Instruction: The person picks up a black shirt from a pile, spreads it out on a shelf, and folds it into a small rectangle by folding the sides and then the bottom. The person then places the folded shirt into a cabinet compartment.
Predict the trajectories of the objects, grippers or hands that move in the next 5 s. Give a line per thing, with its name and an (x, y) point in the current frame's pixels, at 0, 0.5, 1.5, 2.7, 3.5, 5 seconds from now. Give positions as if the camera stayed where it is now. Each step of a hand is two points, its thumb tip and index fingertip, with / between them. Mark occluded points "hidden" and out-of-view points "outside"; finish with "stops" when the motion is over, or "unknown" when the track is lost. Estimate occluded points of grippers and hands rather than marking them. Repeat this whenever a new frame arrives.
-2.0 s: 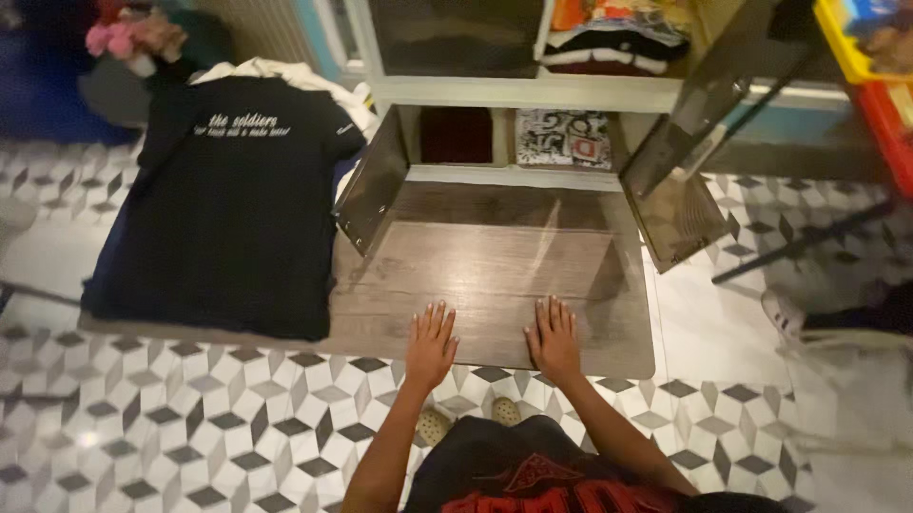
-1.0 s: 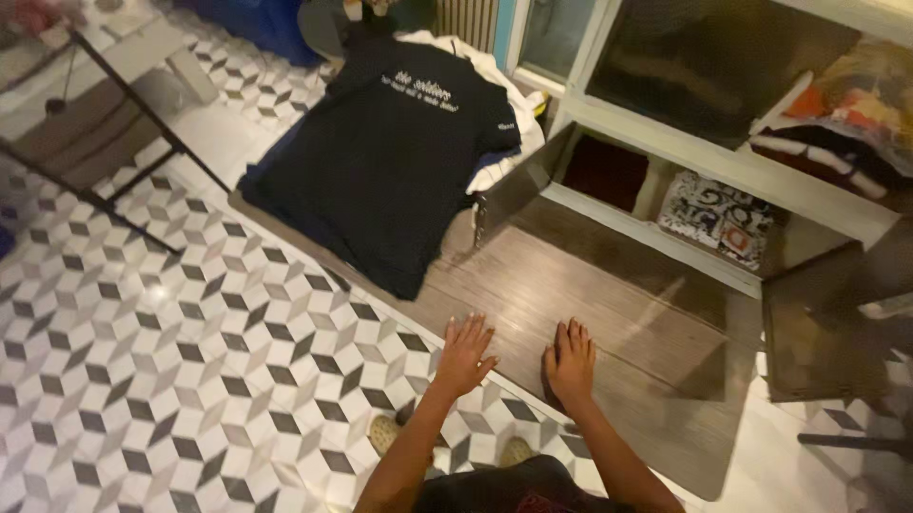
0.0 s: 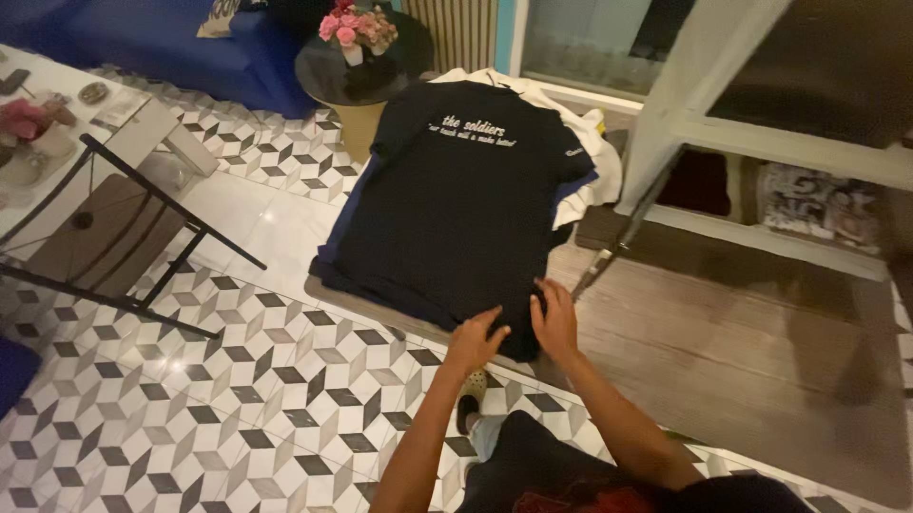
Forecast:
black polo shirt with white lettering: (454, 214) (454, 214) (457, 213) (464, 262) (483, 320) (708, 375)
left hand: (507, 331)/(497, 309) (396, 258)/(367, 237) (384, 240)/(376, 233) (406, 314)/(415, 307) (437, 310)/(464, 332) (710, 401)/(713, 367)
right hand: (534, 298)/(539, 281) (516, 263)/(536, 240) (550, 280)/(558, 277) (526, 319)/(515, 323) (536, 334)/(518, 331) (731, 420)/(731, 414)

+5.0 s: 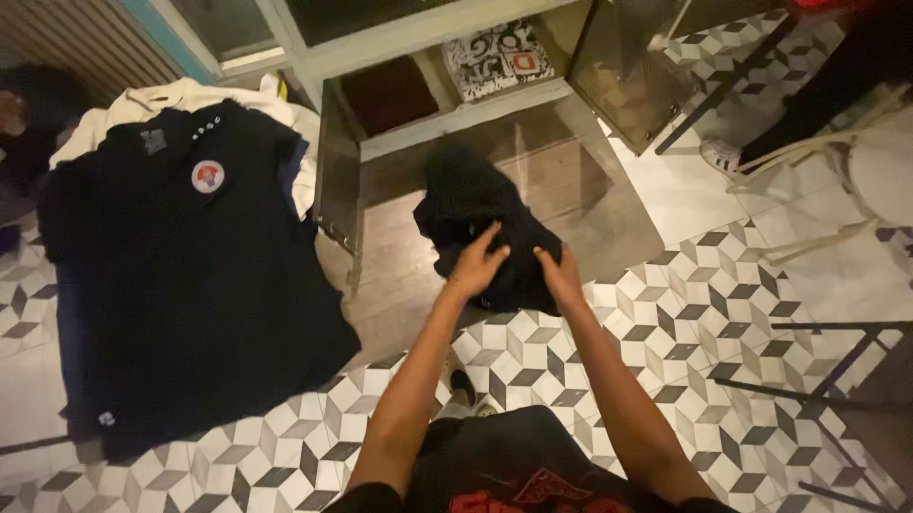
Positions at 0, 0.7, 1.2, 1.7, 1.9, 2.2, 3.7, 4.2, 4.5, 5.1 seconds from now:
black polo shirt with white lettering: (482, 235) (492, 239) (495, 244) (517, 236) (525, 250) (529, 260) (545, 279) (531, 297) (568, 334) (511, 246)
left hand: (509, 249)/(499, 220) (461, 260)/(436, 245) (442, 247)/(442, 257) (414, 190)/(407, 180) (428, 207)/(424, 204) (455, 245)/(455, 231) (377, 276)/(376, 249) (414, 335)/(399, 322) (410, 364)/(409, 357) (420, 240)/(401, 223)
right hand: (538, 250)/(544, 242) (515, 249)/(520, 224) (545, 223)/(543, 217) (597, 204)/(598, 195) (591, 228)/(586, 218) (587, 247)/(579, 222) (652, 166)/(630, 144) (644, 243)/(630, 230) (685, 243)/(673, 242) (567, 181)/(571, 160)

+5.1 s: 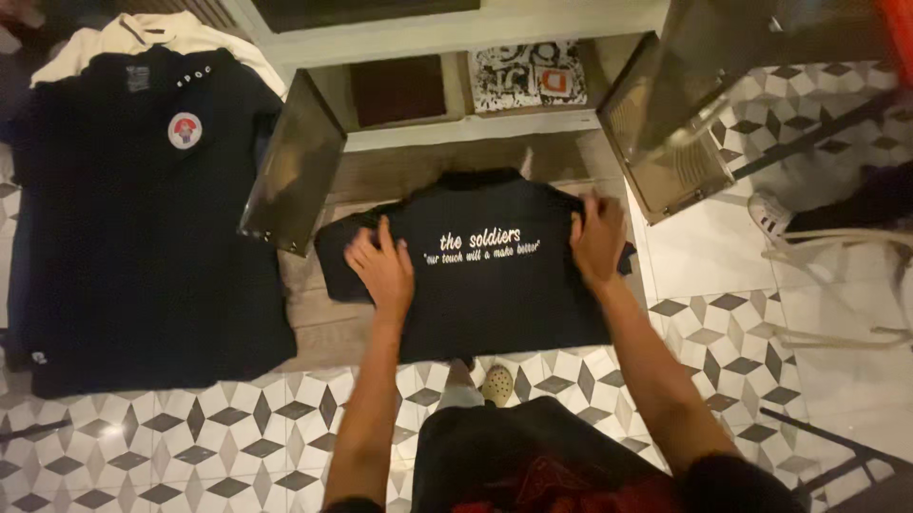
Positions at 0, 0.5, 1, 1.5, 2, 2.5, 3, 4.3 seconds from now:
black polo shirt with white lettering: (492, 278) (495, 258) (495, 258) (495, 258) (495, 258) (495, 258) (495, 258) (481, 268)
left hand: (402, 243)/(383, 222) (438, 257)/(402, 219) (436, 248)/(397, 210) (438, 251)/(394, 207) (439, 242)/(402, 205) (435, 232)/(400, 200) (421, 314)/(393, 287) (435, 276)/(405, 245)
right hand: (575, 215)/(585, 193) (533, 245)/(556, 202) (554, 235)/(574, 202) (568, 227)/(583, 186) (535, 227)/(553, 191) (539, 212)/(557, 178) (550, 309)/(563, 272) (536, 270)/(553, 235)

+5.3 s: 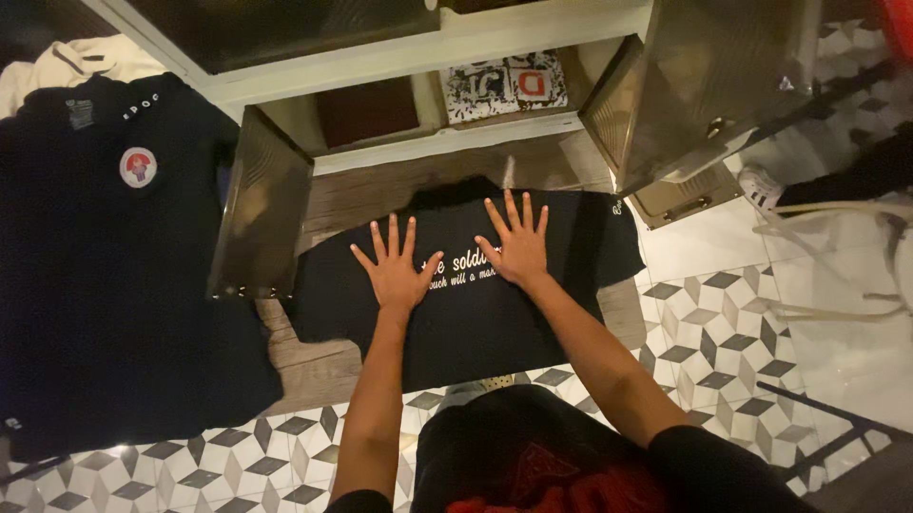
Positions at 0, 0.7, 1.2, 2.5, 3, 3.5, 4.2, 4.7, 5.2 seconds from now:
left hand: (441, 255)/(412, 218) (523, 265)/(504, 227) (530, 272)/(515, 232) (503, 260)/(503, 222) (502, 230)/(484, 208) (500, 249)/(472, 219) (489, 244)/(467, 221) (514, 250)/(501, 215) (514, 271)/(496, 229)
right hand: (478, 240)/(490, 199) (630, 237)/(620, 240) (613, 238)/(616, 235) (532, 258)/(532, 232) (532, 242)/(542, 212) (524, 234)/(525, 203) (510, 232)/(519, 196) (510, 226)/(521, 191) (515, 230)/(526, 195)

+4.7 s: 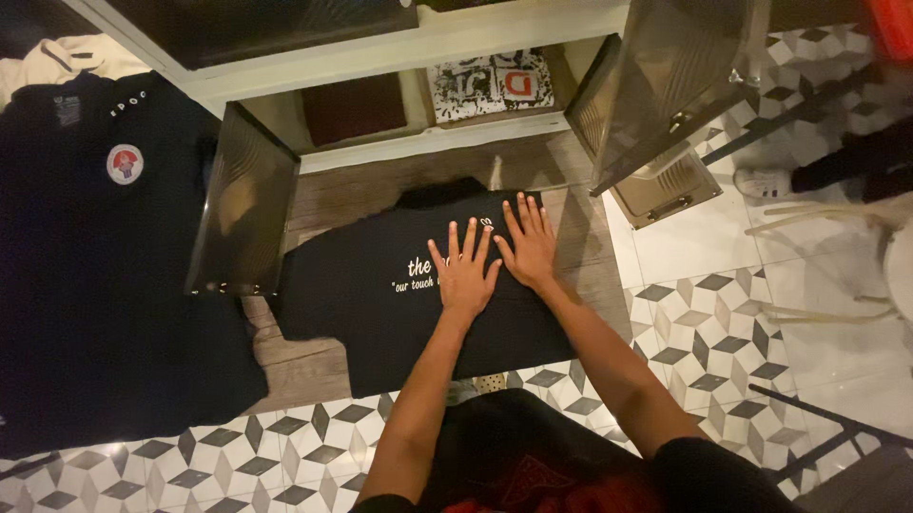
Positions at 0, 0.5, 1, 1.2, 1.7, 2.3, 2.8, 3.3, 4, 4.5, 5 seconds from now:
black polo shirt with white lettering: (449, 288) (449, 288) (449, 288) (449, 288) (449, 288) (449, 288) (473, 284) (465, 296) (442, 304) (453, 300) (443, 287)
left hand: (499, 259)/(487, 225) (499, 281)/(480, 239) (420, 362)/(390, 331) (423, 354)/(394, 325) (423, 353)/(391, 325) (353, 337)/(309, 329) (335, 310)/(325, 313) (336, 306)/(333, 293) (361, 308)/(345, 290) (393, 293)/(379, 266) (396, 290)/(390, 268)
right hand: (496, 235)/(507, 200) (500, 240)/(511, 205) (512, 327)/(518, 290) (517, 324)/(522, 290) (499, 329)/(511, 290) (454, 349)/(460, 309) (408, 342)/(406, 304) (379, 305)/(377, 270) (357, 274)/(350, 239) (403, 244)/(407, 262) (429, 248)/(438, 235)

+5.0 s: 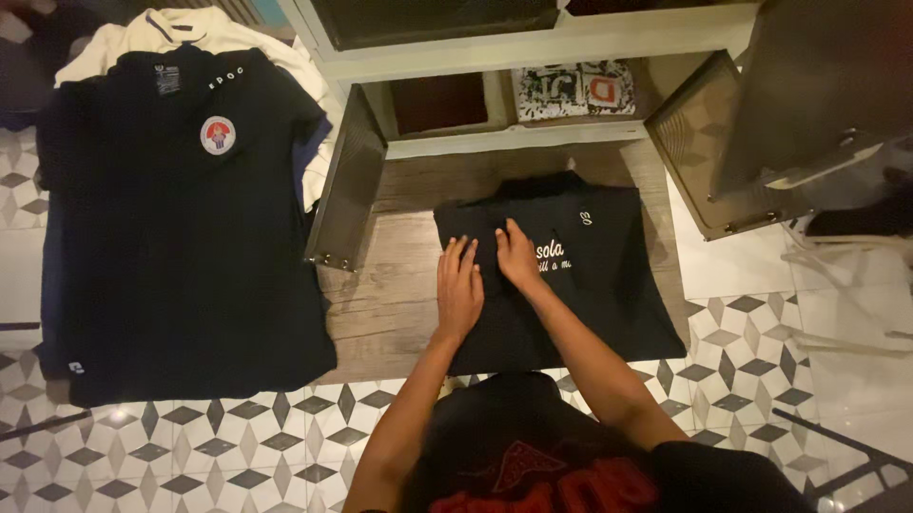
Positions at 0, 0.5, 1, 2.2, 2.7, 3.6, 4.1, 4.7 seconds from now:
left hand: (476, 266)/(474, 244) (493, 268)/(480, 234) (491, 260)/(476, 229) (495, 239)/(467, 197) (490, 240)/(465, 197) (449, 326)/(416, 302) (427, 326)/(418, 326) (437, 346)/(431, 339)
right hand: (499, 230)/(506, 218) (504, 251)/(526, 215) (504, 247)/(509, 217) (547, 228)/(562, 191) (546, 220)/(562, 185) (622, 312)/(652, 291) (636, 303)/(647, 302) (651, 299)/(671, 284)

